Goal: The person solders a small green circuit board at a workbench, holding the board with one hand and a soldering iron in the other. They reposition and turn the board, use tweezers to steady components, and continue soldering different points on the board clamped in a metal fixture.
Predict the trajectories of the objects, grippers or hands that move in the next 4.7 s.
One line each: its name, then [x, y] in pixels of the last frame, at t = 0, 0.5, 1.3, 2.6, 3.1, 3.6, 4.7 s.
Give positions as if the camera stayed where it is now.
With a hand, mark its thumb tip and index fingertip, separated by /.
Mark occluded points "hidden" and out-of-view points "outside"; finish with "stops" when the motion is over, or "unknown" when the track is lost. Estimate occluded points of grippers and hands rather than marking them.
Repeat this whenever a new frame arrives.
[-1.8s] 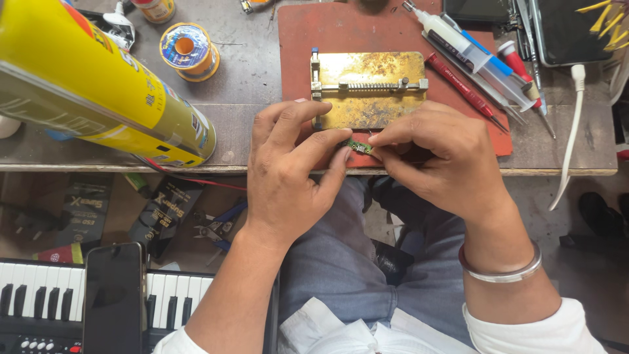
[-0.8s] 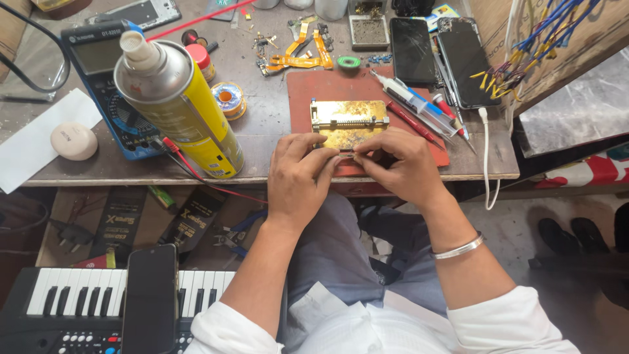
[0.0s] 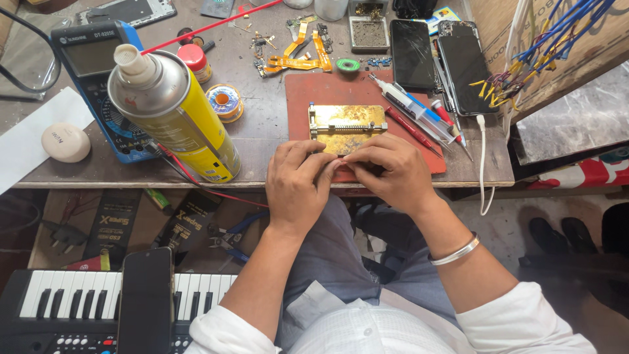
right hand: [353, 168]/[348, 158] [356, 169]/[348, 159] [359, 167]/[354, 156] [369, 148]/[368, 138] [361, 157]/[360, 143] [362, 154]/[379, 140] [367, 152]/[371, 131]

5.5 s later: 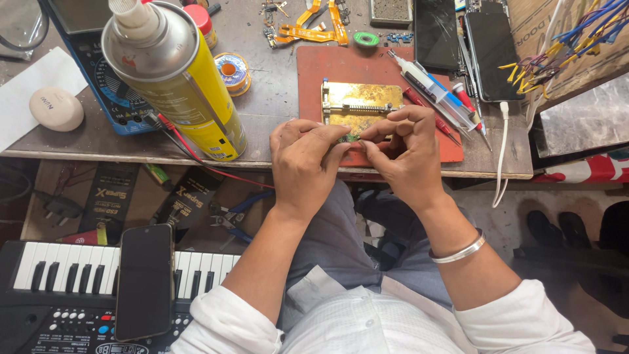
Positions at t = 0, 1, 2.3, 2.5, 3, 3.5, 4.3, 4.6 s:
left hand: [347, 146]/[345, 129] [347, 146]/[344, 131] [348, 145]/[343, 140] [348, 146]/[342, 142] [348, 145]/[334, 125] [350, 147]/[345, 135] [351, 149]/[350, 139] [352, 150]/[348, 141]
right hand: [366, 142]/[396, 118] [364, 144]/[388, 115] [361, 140]/[382, 110] [362, 139]/[381, 110] [367, 140]/[383, 110] [370, 140]/[386, 105] [371, 139]/[378, 116] [373, 141]/[370, 133]

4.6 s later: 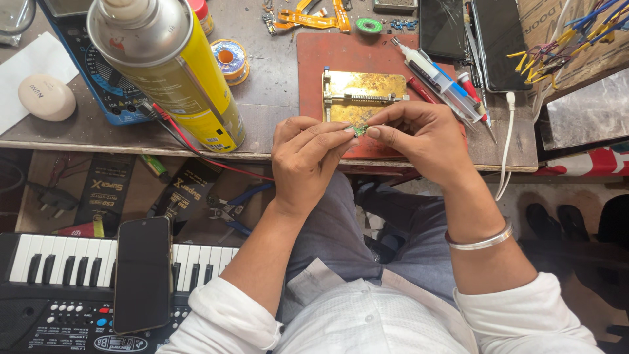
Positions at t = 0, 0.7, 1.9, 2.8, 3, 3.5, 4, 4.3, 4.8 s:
small green circuit board: [359, 130] [361, 129] [363, 122] [360, 118] stops
metal tweezers: [439, 96] [439, 96] [439, 96] [439, 96] [439, 96] [442, 97] [444, 104] [461, 97] [394, 166]
white flux syringe: [437, 80] [437, 80] [437, 80] [437, 80] [437, 80] [436, 76] [435, 80] [451, 81] [451, 81]
left hand: [353, 142]/[350, 132] [352, 141]/[348, 133] [351, 136]/[343, 116] [350, 136]/[342, 120] [349, 137]/[343, 121] [345, 134]/[342, 127] [342, 135]/[339, 130] [341, 135]/[339, 128] [365, 166]/[369, 143]
right hand: [374, 133]/[371, 124] [373, 137]/[375, 120] [383, 134]/[388, 120] [367, 134]/[376, 125] [366, 136]/[375, 125] [465, 98]/[470, 99] [465, 127]/[466, 115] [497, 111]/[509, 109] [416, 175]/[444, 156]

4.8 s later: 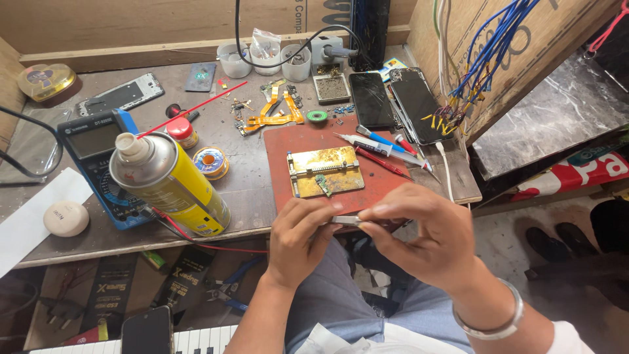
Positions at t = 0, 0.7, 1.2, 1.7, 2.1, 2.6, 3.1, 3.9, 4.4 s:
metal tweezers: [352, 219] [301, 170] [285, 187] [266, 206] [274, 197] [272, 201] [279, 200] [289, 200] [293, 199]
blue-grey soldering iron: [340, 52] [339, 51] [430, 112] [401, 192] [391, 185] [396, 186] [396, 189] [387, 136] [288, 123]
left hand: [336, 223]/[333, 204] [310, 204]/[312, 190] [299, 203]/[300, 188] [263, 204]/[259, 201] [283, 198]/[279, 184] [288, 200]/[286, 192] [296, 199]/[291, 191] [304, 199]/[300, 190] [307, 197]/[303, 189]
right hand: [370, 222]/[384, 204] [316, 65]/[332, 32] [408, 106]/[406, 95] [394, 192]/[376, 176] [369, 191]/[369, 168] [372, 192]/[377, 175] [373, 192]/[378, 174] [357, 139]/[360, 124] [264, 139]/[263, 129]

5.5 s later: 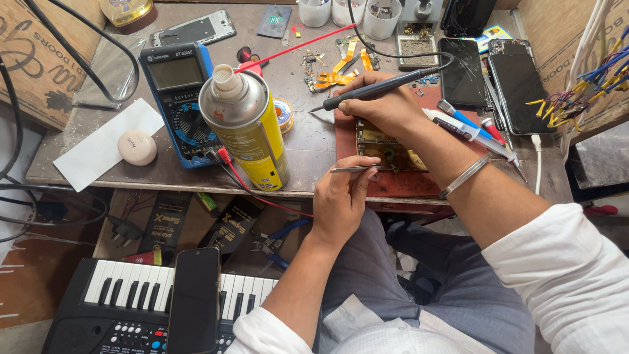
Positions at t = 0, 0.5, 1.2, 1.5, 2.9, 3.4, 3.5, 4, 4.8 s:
metal tweezers: [358, 168] [356, 169] [350, 174] [346, 180] [339, 191] [341, 190] [341, 190] [345, 181] [349, 174]
blue-grey soldering iron: [369, 90] [369, 89] [489, 163] [486, 185] [482, 191] [481, 193] [481, 194] [489, 198] [476, 183]
left hand: [373, 170]/[368, 159] [372, 170]/[368, 160] [367, 173]/[364, 164] [363, 177]/[359, 169] [362, 186]/[353, 180] [363, 185]/[354, 179] [362, 184]/[354, 179] [363, 177]/[358, 173] [368, 172]/[363, 166]
right hand: [337, 104]/[335, 93] [338, 105]/[336, 94] [449, 151]/[453, 143] [450, 176]/[448, 160] [436, 183]/[442, 172] [434, 185]/[440, 173] [433, 186]/[438, 174] [433, 191]/[436, 177] [435, 171]/[438, 151]

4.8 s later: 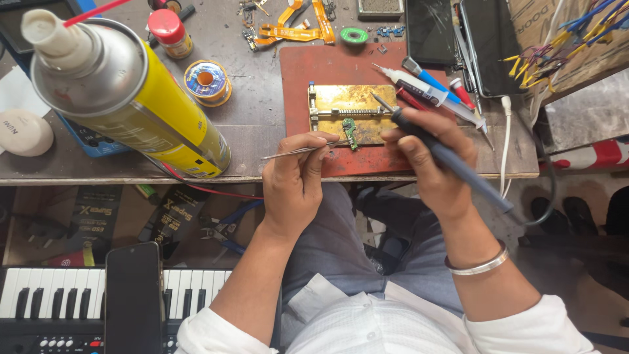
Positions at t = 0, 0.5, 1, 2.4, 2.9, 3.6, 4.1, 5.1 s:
blue-grey soldering iron: [442, 154] [392, 160] [393, 158] [446, 161] [445, 160] [446, 160] [442, 162] [451, 160]
right hand: [399, 142]/[402, 119] [357, 152]/[366, 126] [359, 147]/[368, 123] [397, 155]/[396, 140] [396, 155]/[396, 141] [396, 155]/[396, 142] [395, 155]/[394, 142] [401, 151]/[400, 138]

